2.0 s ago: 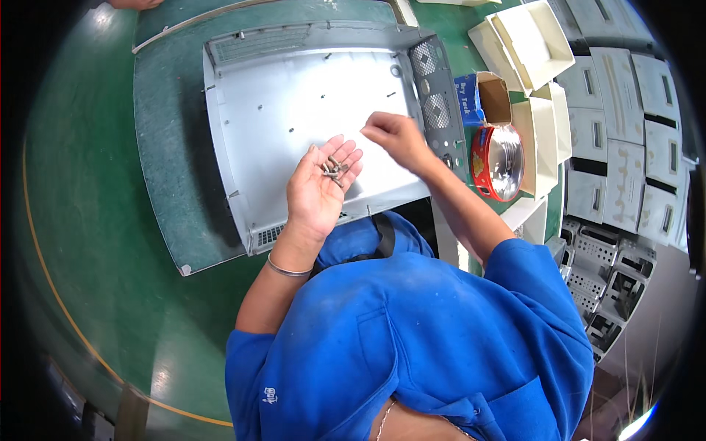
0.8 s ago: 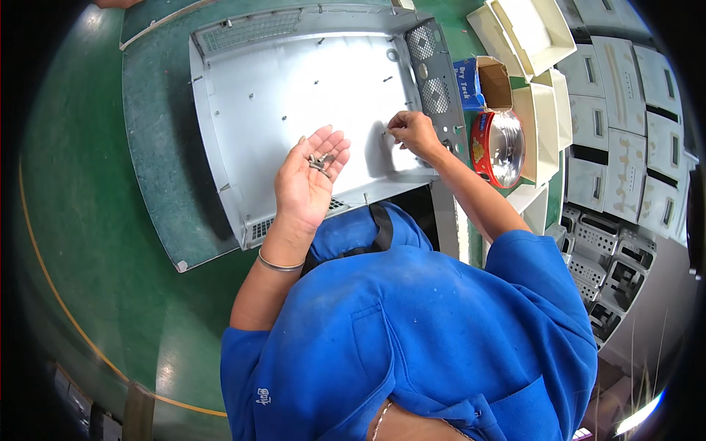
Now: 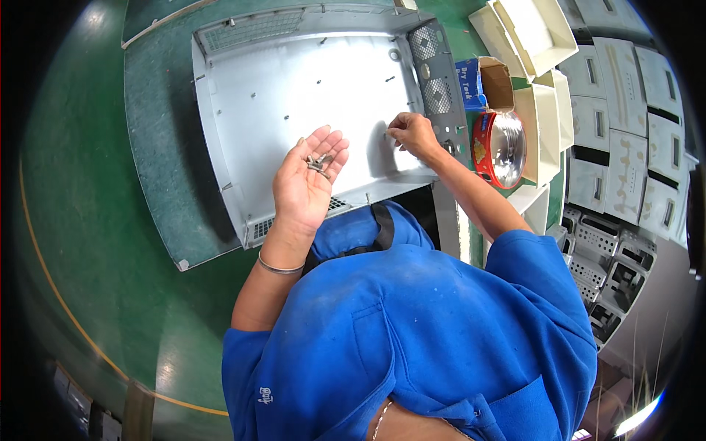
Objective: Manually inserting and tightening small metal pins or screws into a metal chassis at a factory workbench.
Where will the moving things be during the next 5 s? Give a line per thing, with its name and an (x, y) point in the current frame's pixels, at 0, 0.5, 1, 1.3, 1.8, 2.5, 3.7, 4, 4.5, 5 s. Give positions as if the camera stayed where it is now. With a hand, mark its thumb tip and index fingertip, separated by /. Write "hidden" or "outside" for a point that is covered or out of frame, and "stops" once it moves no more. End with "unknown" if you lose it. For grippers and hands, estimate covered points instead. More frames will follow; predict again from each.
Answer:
handful of small metal pins: (319, 164) (317, 165) (276, 169) (225, 196) (263, 182) (272, 180) (280, 177) (281, 176) (288, 172) (282, 181)
small metal pin: (386, 136) (385, 132) (357, 136) (309, 164) hidden hidden hidden hidden hidden hidden
small metal pin: hidden hidden hidden hidden hidden (366, 121) (387, 133) (387, 133) (384, 127) (385, 135)
right hand: (390, 131)/(392, 132) (386, 128)/(396, 133) (363, 138)/(359, 135) (318, 160)/(314, 160) (283, 183)/(273, 177) (373, 126)/(368, 121) (395, 129)/(393, 128) (392, 131)/(390, 130) (384, 128)/(398, 130) (296, 178)/(292, 169)

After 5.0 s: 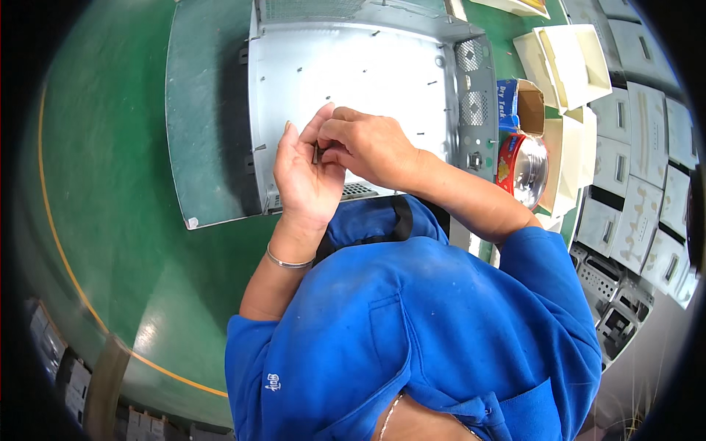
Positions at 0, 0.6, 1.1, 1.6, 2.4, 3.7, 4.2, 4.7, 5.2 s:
handful of small metal pins: (318, 153) (292, 157) (259, 175) (264, 175) (273, 176) (227, 215) (228, 212) (234, 204) (237, 204)
small metal pin: hidden (348, 122) (335, 172) stops
left hand: (288, 126)/(332, 108) (261, 141)/(292, 117) (226, 170)/(249, 135) unknown
right hand: (332, 154)/(330, 144) (352, 130)/(352, 124) (342, 171)/(337, 168) (343, 176)/(344, 167) (329, 166)/(339, 160) (279, 180)/(275, 179) (280, 189)/(278, 181) (275, 192)/(277, 178) (281, 186)/(279, 177)

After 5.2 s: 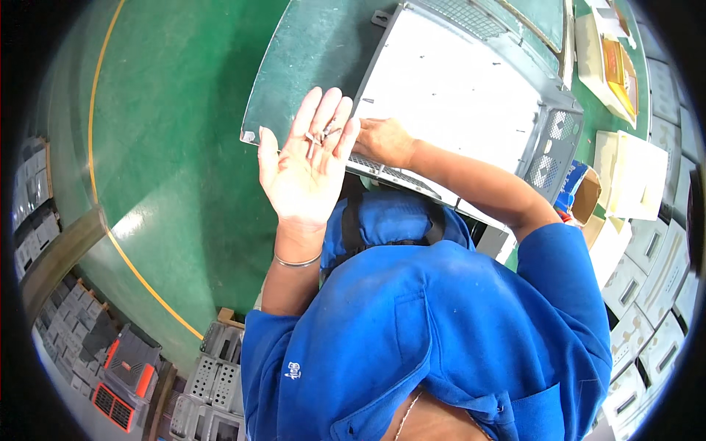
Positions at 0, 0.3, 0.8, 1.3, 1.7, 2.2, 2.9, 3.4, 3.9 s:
handful of small metal pins: (320, 137) (335, 126) (360, 98) (347, 48) (331, 50) (333, 69) stops
small metal pin: hidden hidden (390, 55) outside outside outside outside outside hidden
left hand: (259, 126)/(319, 92) (276, 110)/(336, 81) (315, 66)/(372, 54) (314, 27)/(353, 14) (305, 34)/(331, 22) (312, 55)/(334, 50) stops
right hand: (352, 146)/(355, 138) (386, 105)/(385, 104) (402, 53)/(397, 50) outside outside outside outside outside outside/(411, 2)

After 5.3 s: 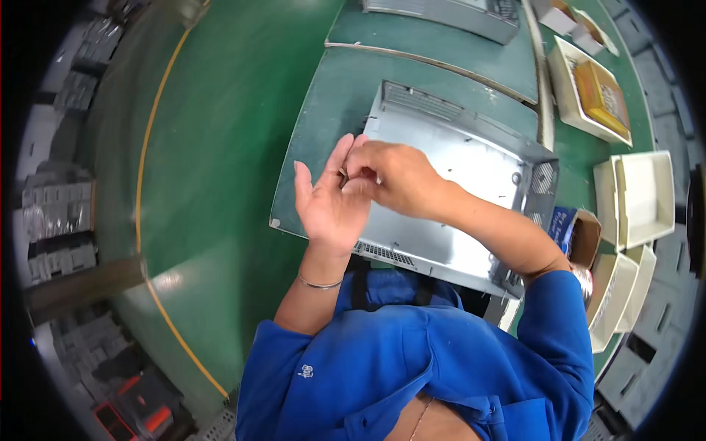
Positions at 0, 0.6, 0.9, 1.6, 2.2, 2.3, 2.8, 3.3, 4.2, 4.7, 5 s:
handful of small metal pins: (343, 176) (286, 237) (292, 268) (293, 269) (295, 247) (296, 243) (297, 239) (298, 235) (299, 228) (300, 236) (300, 236)
small metal pin: hidden hidden hidden (339, 262) (353, 232) (353, 232) (353, 233) (354, 233) (354, 235) (356, 239) (341, 250)
left hand: (297, 163)/(352, 137) (251, 207)/(304, 202) (265, 233)/(318, 239) (291, 246)/(314, 258) unknown
right hand: (357, 182)/(360, 170) (294, 229)/(292, 222) (299, 267)/(300, 257) (349, 267)/(354, 261) (357, 235)/(356, 233) (357, 236)/(356, 234) (355, 237)/(353, 235) (357, 237)/(351, 236) (359, 239)/(348, 238) (361, 242)/(351, 244) (343, 252)/(339, 252)

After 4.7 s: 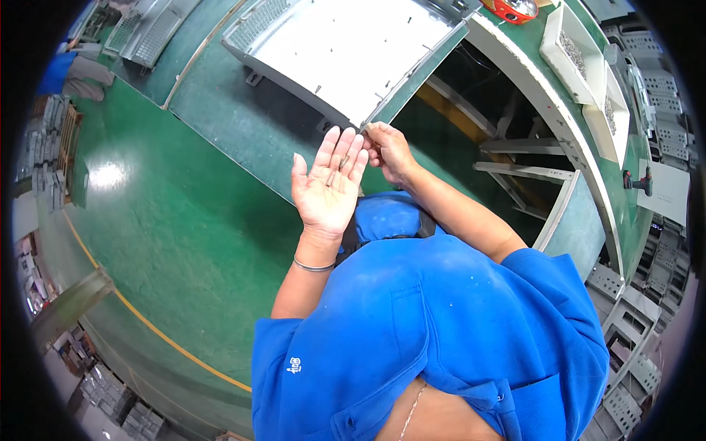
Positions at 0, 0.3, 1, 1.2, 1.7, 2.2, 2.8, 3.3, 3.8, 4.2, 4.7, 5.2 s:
handful of small metal pins: (336, 171) (337, 173) (339, 169) (333, 174) (339, 162) (403, 26) outside hidden hidden hidden hidden hidden
small metal pin: hidden hidden hidden hidden hidden hidden hidden hidden hidden hidden (428, 130) (359, 131)
left hand: (297, 153)/(338, 130) (297, 156)/(336, 133) (286, 158)/(331, 125) (284, 162)/(325, 123) (302, 155)/(329, 128) (391, 74)/(395, 64) outside outside outside (523, 9)/(520, 7) (434, 129)/(432, 125) (374, 185)/(376, 178)
right hand: (371, 124)/(369, 135) (374, 135)/(372, 141) (355, 172)/(359, 157) (336, 190)/(347, 167) (349, 179)/(352, 170) (449, 72)/(448, 72) (524, 57)/(524, 58) (523, 60)/(523, 59) (523, 59)/(522, 58) (534, 50)/(525, 47) (436, 129)/(429, 135) (362, 129)/(362, 134)

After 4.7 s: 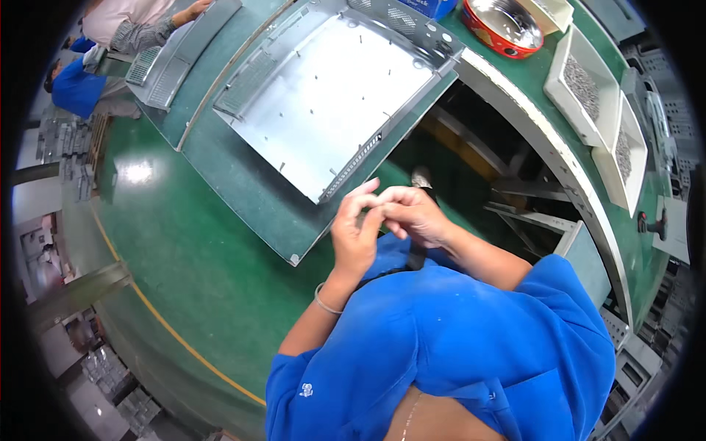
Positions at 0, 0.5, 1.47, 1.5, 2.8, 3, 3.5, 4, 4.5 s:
small metal pin: (376, 206) (334, 192) (329, 195) (330, 194) (340, 202) (341, 207) hidden hidden hidden
left hand: (379, 208)/(379, 202) (339, 245)/(344, 238) (338, 239)/(342, 233) (338, 238)/(342, 233) (338, 232)/(344, 230) (340, 232)/(346, 230) (337, 229)/(343, 227) (370, 206)/(373, 204) (411, 163)/(412, 161)
right hand: (383, 206)/(378, 210) (337, 190)/(337, 194) (333, 192)/(332, 197) (333, 191)/(331, 198) (343, 190)/(342, 205) (344, 192)/(340, 203) (372, 182)/(374, 187) (508, 35)/(507, 33) (476, 11)/(475, 7)

